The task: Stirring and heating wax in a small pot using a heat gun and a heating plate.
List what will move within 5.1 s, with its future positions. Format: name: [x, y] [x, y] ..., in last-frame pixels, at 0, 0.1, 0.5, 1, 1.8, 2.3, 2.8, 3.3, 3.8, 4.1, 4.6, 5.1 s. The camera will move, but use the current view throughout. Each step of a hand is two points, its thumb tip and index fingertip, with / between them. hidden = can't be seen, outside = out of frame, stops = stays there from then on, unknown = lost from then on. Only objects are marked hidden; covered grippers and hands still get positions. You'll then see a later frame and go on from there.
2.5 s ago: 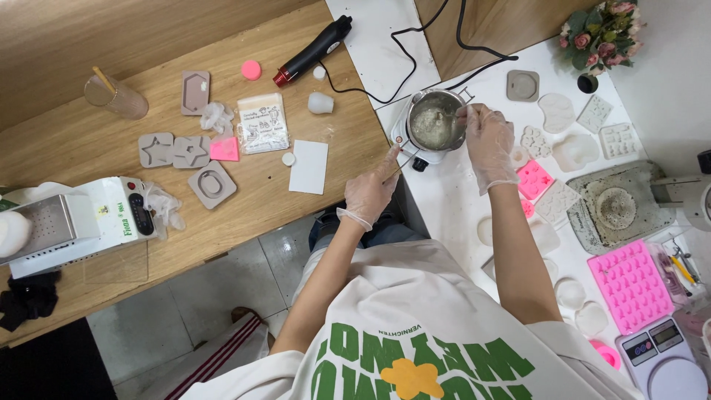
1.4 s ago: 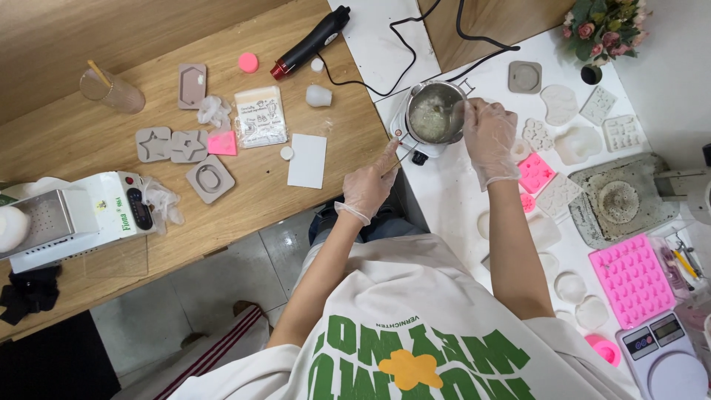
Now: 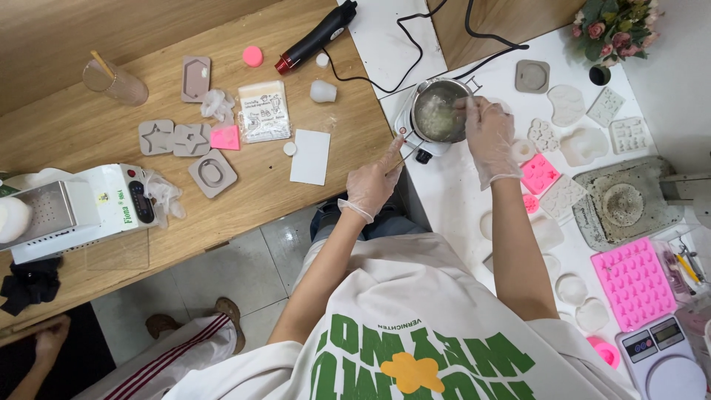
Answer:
thin gold stirring spoon: [457, 107] [453, 119] [457, 105] [459, 115] [462, 125] [457, 132] [456, 136] [466, 123] [459, 120] [466, 116] [464, 117] [470, 101]
right hand: [469, 100]/[460, 113] [472, 98]/[462, 112] [470, 98]/[461, 110] [476, 96]/[466, 110] [478, 106]/[472, 123] [475, 122]/[465, 131] [473, 126]/[466, 135] [484, 116]/[470, 122] [486, 112]/[472, 117] [489, 109]/[473, 114] [480, 105]/[465, 111] [480, 99]/[474, 106]

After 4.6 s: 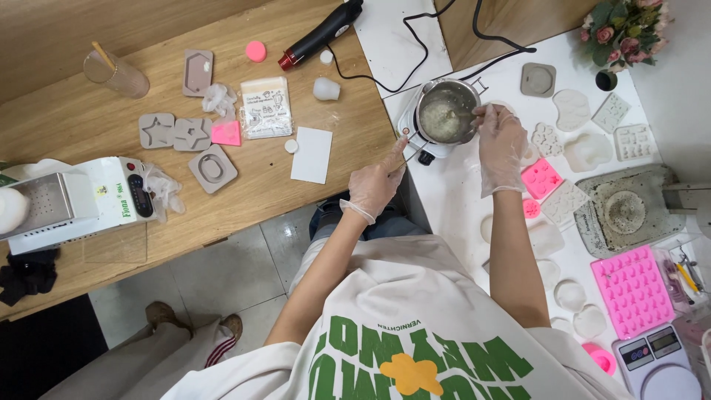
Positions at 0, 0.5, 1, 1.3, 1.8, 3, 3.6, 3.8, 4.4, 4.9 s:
thin gold stirring spoon: [471, 120] [478, 104] [470, 123] [467, 123] [469, 119] [469, 115] [468, 118] [468, 121] [470, 115] [469, 126]
right hand: [488, 108]/[472, 114] [488, 103]/[482, 109] [478, 120]/[479, 126] [473, 127]/[475, 132] [473, 123]/[474, 131] [471, 120]/[472, 125] [473, 124]/[474, 130] [466, 127]/[469, 130] [471, 130]/[470, 128] [479, 122]/[476, 132]

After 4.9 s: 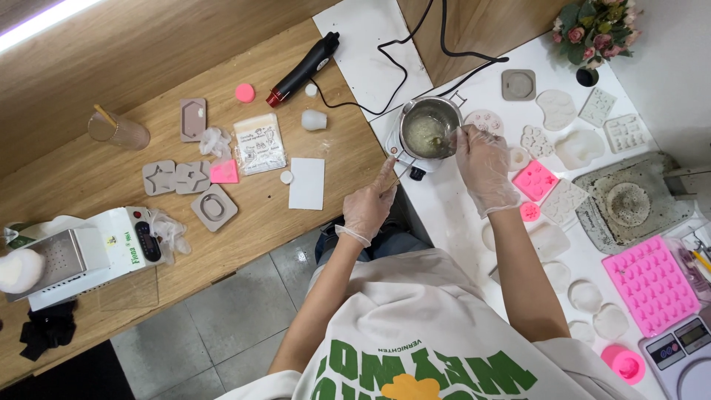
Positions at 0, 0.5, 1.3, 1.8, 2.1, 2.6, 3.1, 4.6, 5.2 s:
small steel melting pot: [430, 129] [431, 130] [430, 131] [433, 126] [417, 117] [427, 124] [433, 119] [428, 128] [427, 126]
left hand: [395, 191]/[392, 158] [394, 191]/[392, 157] [395, 194]/[393, 160] [391, 191]/[389, 155] [365, 175]/[377, 158] [386, 170]/[386, 135] [396, 173]/[397, 140] [397, 177]/[399, 148] [398, 177]/[398, 148]
right hand: [458, 131]/[457, 142] [468, 123]/[467, 133] [460, 154]/[462, 148] [453, 159]/[454, 155] [451, 149]/[455, 155] [453, 152]/[459, 150] [453, 153]/[454, 162] [461, 172]/[460, 166] [470, 149]/[466, 141]

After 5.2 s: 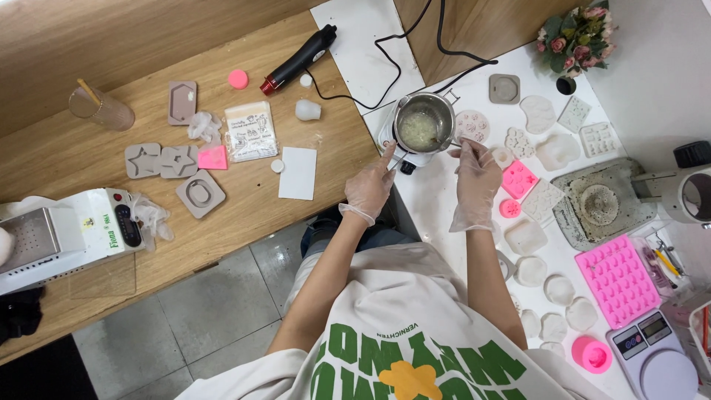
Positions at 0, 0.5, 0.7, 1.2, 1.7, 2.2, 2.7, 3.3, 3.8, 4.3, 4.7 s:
small steel melting pot: [423, 123] [424, 125] [424, 127] [424, 127] [423, 130] [426, 129] [426, 125] [426, 123] [431, 119] [447, 117] [438, 123]
thin gold stirring spoon: [451, 142] [430, 143] [441, 125] [445, 131] [429, 126] [445, 128] [441, 126] [451, 133] [456, 129] [465, 121] [449, 129]
left hand: [392, 173]/[394, 144] [392, 175]/[394, 145] [391, 176]/[394, 146] [392, 176]/[394, 146] [392, 178]/[393, 149] [394, 176]/[396, 148] [394, 169]/[395, 142] [390, 166]/[396, 139] [394, 156]/[399, 134] [403, 160]/[409, 131] [390, 161]/[400, 133]
right hand: [466, 147]/[462, 139] [446, 142]/[438, 143] [451, 133]/[445, 130] [454, 130]/[446, 134] [438, 122]/[431, 125] [455, 110]/[452, 124] [458, 108]/[453, 121] [477, 112]/[467, 125] [478, 109]/[469, 124] [478, 108]/[469, 117] [465, 126]/[452, 127]

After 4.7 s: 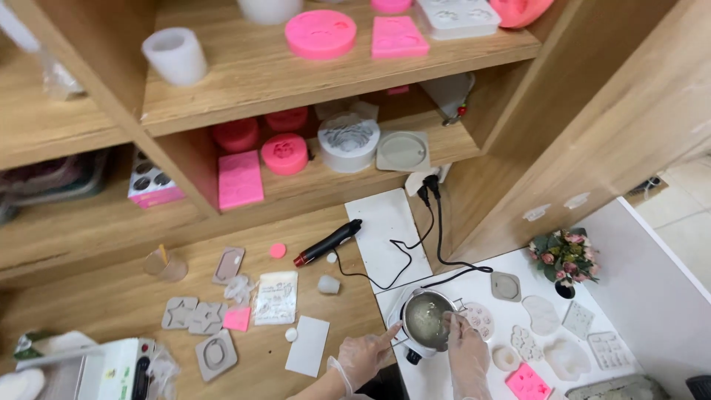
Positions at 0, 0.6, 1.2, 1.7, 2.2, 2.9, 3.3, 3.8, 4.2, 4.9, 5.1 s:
thin gold stirring spoon: [442, 322] [448, 322] [442, 326] [433, 324] [433, 325] [435, 316] [435, 319] [428, 329] [427, 327] [429, 324] [422, 320]
right hand: [456, 323]/[445, 320] [459, 324]/[454, 326] [451, 323]/[447, 326] [443, 319]/[440, 322] [444, 319]/[442, 319] [441, 316]/[440, 320] [441, 317]/[437, 318] [436, 319]/[435, 322] stops

